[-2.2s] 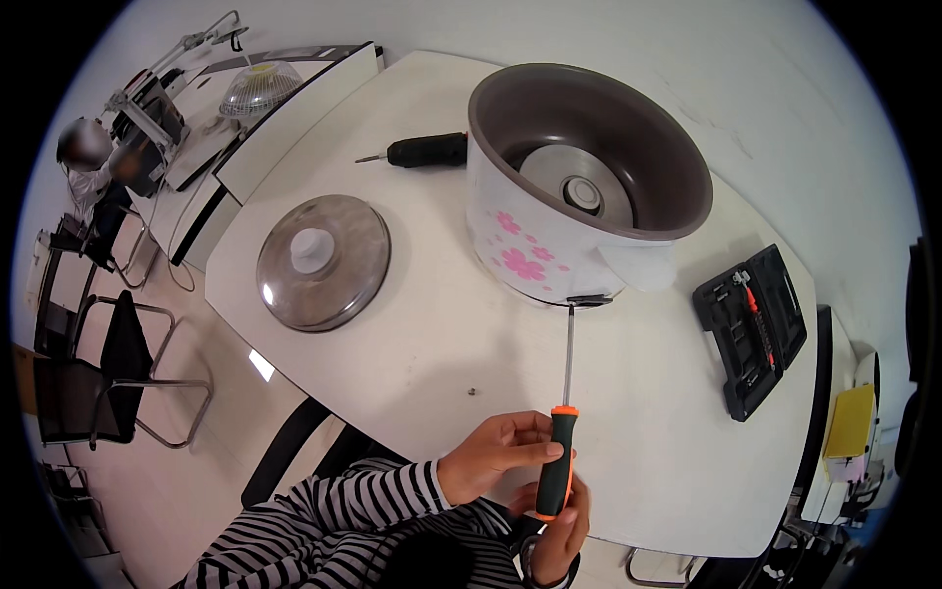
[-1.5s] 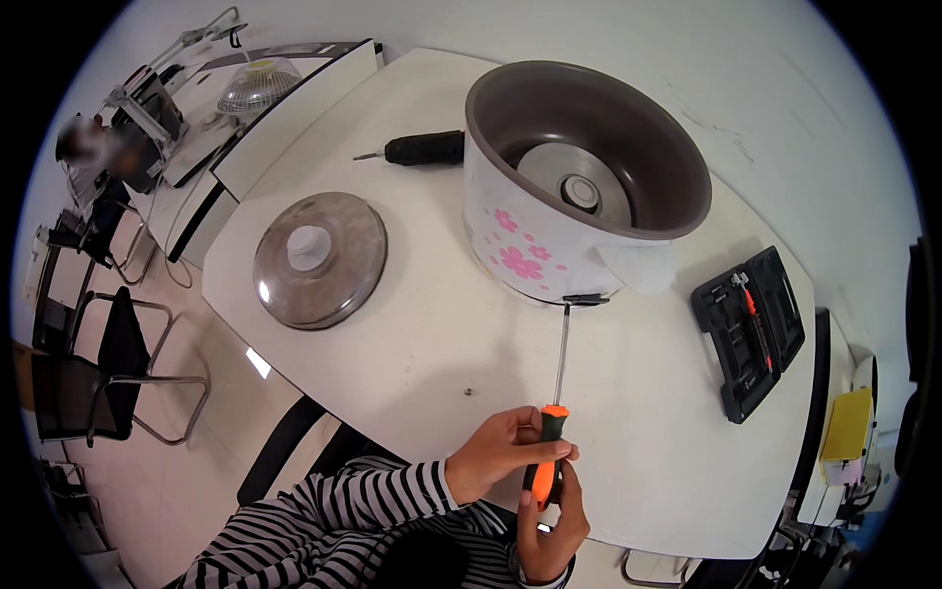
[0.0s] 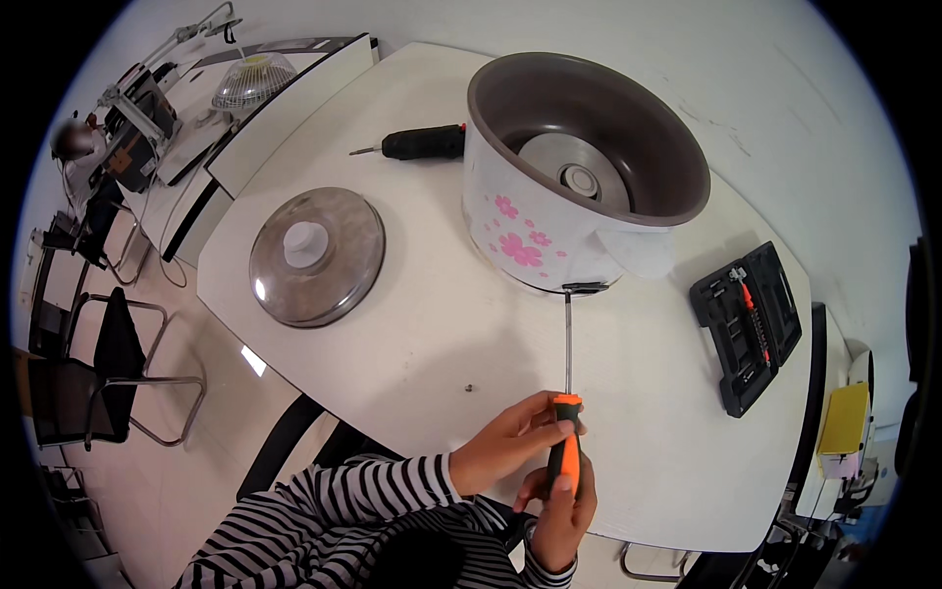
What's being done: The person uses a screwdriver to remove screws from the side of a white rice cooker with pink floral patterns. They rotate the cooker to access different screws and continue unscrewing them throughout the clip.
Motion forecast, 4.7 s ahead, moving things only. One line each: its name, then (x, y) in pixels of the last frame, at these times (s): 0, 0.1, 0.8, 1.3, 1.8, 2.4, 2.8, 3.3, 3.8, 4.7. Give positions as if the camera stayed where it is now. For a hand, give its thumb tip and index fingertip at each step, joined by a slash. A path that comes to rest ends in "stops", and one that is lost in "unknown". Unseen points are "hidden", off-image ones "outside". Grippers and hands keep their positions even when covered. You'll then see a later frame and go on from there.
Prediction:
orange and black screwdriver: (567, 418) (567, 419) (559, 419) (564, 416) (591, 459) (596, 488) (599, 507) (596, 485) (595, 515) (590, 471)
left hand: (572, 429)/(580, 408) (563, 421)/(581, 406) (561, 445)/(559, 414) (577, 244)/(570, 193) (604, 325)/(578, 263) (600, 320)/(584, 295) (594, 320)/(583, 292) (596, 345)/(589, 289) (607, 337)/(605, 283) (619, 338)/(602, 282)
right hand: (569, 470)/(557, 446) (586, 468)/(549, 445) (537, 461)/(579, 433) (550, 450)/(584, 419) (586, 479)/(609, 457) (588, 492)/(611, 471) (613, 481)/(598, 455) (589, 479)/(616, 457) (616, 469)/(578, 466) (609, 468)/(569, 463)

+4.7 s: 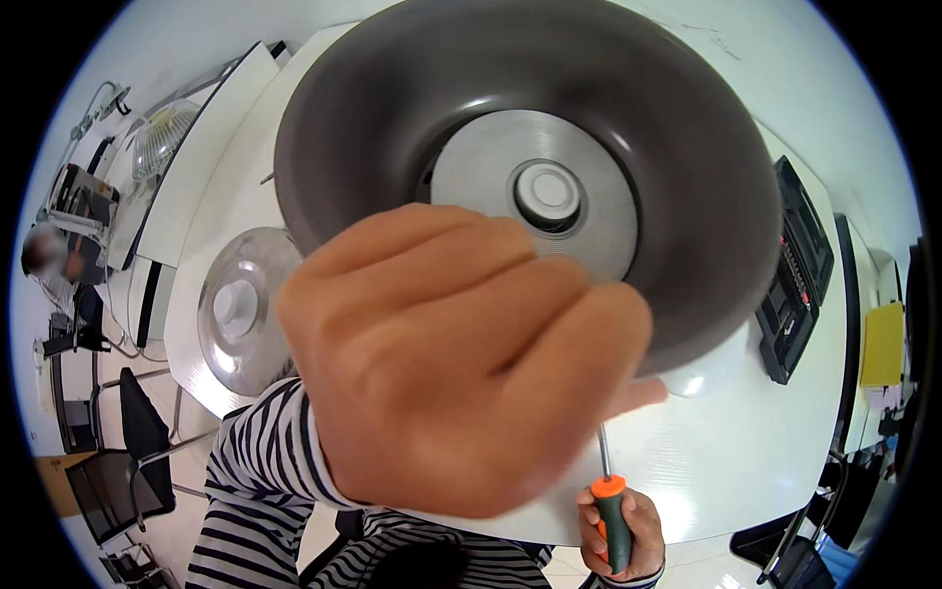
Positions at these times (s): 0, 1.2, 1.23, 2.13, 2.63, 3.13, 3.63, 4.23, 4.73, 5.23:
orange and black screwdriver: (611, 502) (591, 475) (593, 475) (610, 501) (566, 544) (566, 566) (571, 564) (569, 565) (638, 501) (652, 446)
small metal screw: (451, 432) (451, 432) (451, 432) (451, 432) (457, 438) (484, 485) (492, 491) (481, 507) (595, 374) (614, 314)
left hand: (616, 391)/(566, 338) (524, 428)/(557, 408) (535, 419)/(568, 399) (466, 420)/(508, 408) (446, 446)/(459, 431) (477, 497)/(480, 487) (481, 501)/(484, 494) (475, 515)/(468, 508) (502, 508)/(527, 476) (682, 305)/(671, 226)
right hand: (633, 497)/(585, 494) (598, 492)/(584, 480) (596, 493)/(584, 480) (609, 525)/(603, 508) (572, 563)/(576, 535) (574, 584)/(583, 558) (578, 581)/(586, 555) (578, 578)/(588, 556) (632, 524)/(652, 497) (651, 469)/(669, 444)

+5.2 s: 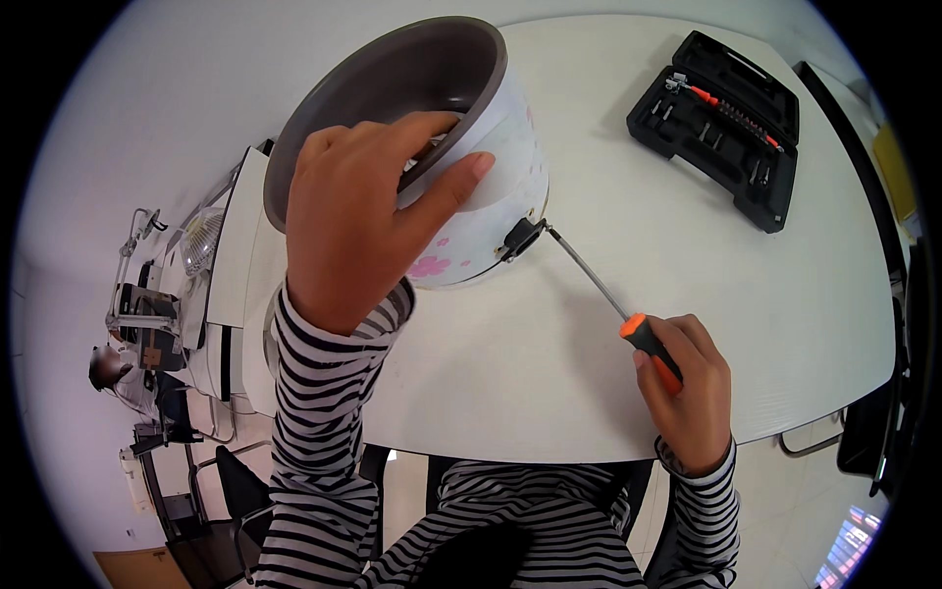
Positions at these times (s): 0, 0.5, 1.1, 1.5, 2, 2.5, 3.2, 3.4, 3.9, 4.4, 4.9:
orange and black screwdriver: (637, 331) (648, 298) (658, 285) (650, 281) (648, 311) (668, 425) (663, 446) (671, 445) (660, 430) (666, 407) (672, 397)
left hand: (473, 166)/(445, 130) (466, 158)/(454, 141) (470, 175)/(457, 156) (461, 165)/(448, 148) (455, 188)/(448, 167) (522, 387)/(525, 329) (651, 434)/(670, 414) (658, 433)/(669, 415) (657, 446)/(656, 426) (663, 427)/(668, 386) (675, 418)/(679, 385)
right hand: (647, 357)/(654, 324) (662, 325)/(665, 292) (674, 291)/(669, 306) (667, 303)/(659, 252) (660, 332)/(661, 300) (672, 447)/(670, 418) (667, 468)/(653, 426) (669, 511)/(709, 451) (681, 495)/(697, 456) (715, 458)/(697, 435) (716, 450)/(713, 415)

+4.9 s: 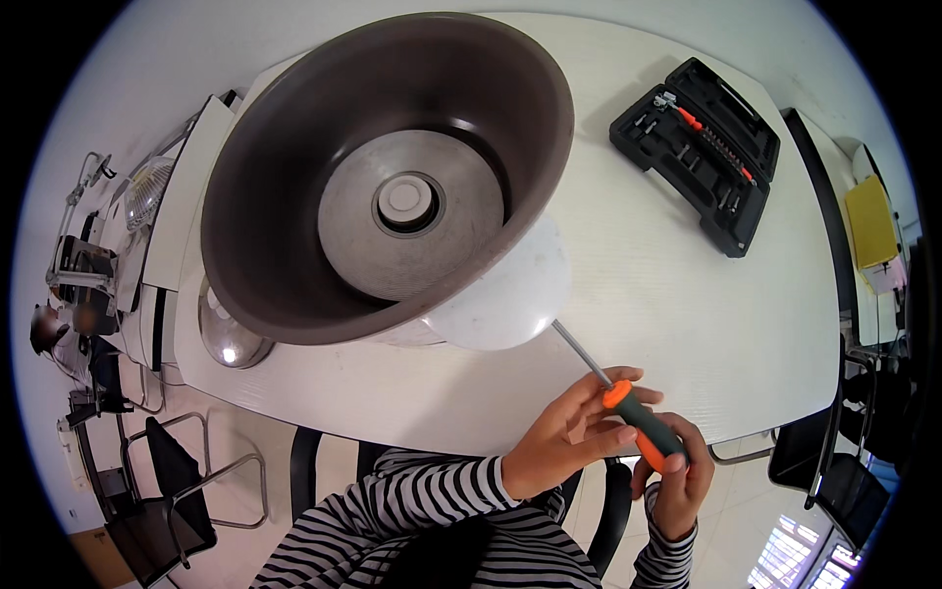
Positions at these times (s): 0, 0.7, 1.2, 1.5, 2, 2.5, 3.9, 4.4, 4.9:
orange and black screwdriver: (624, 401) (624, 396) (624, 389) (624, 383) (621, 383) (637, 369) (646, 365) (636, 360) (626, 343)
left hand: (629, 421)/(633, 389) (627, 413)/(632, 378) (623, 409)/(627, 374) (624, 401)/(628, 367) (615, 396)/(618, 362) (568, 394)/(570, 331) (495, 342)/(489, 298) (450, 316)/(434, 304) (402, 245)/(487, 220)
right hand: (667, 454)/(661, 421) (650, 449)/(668, 415) (657, 446)/(661, 416) (654, 438)/(676, 406) (633, 449)/(681, 407) (684, 412)/(676, 385) (674, 431)/(702, 387) (671, 432)/(696, 385) (670, 412)/(685, 380)

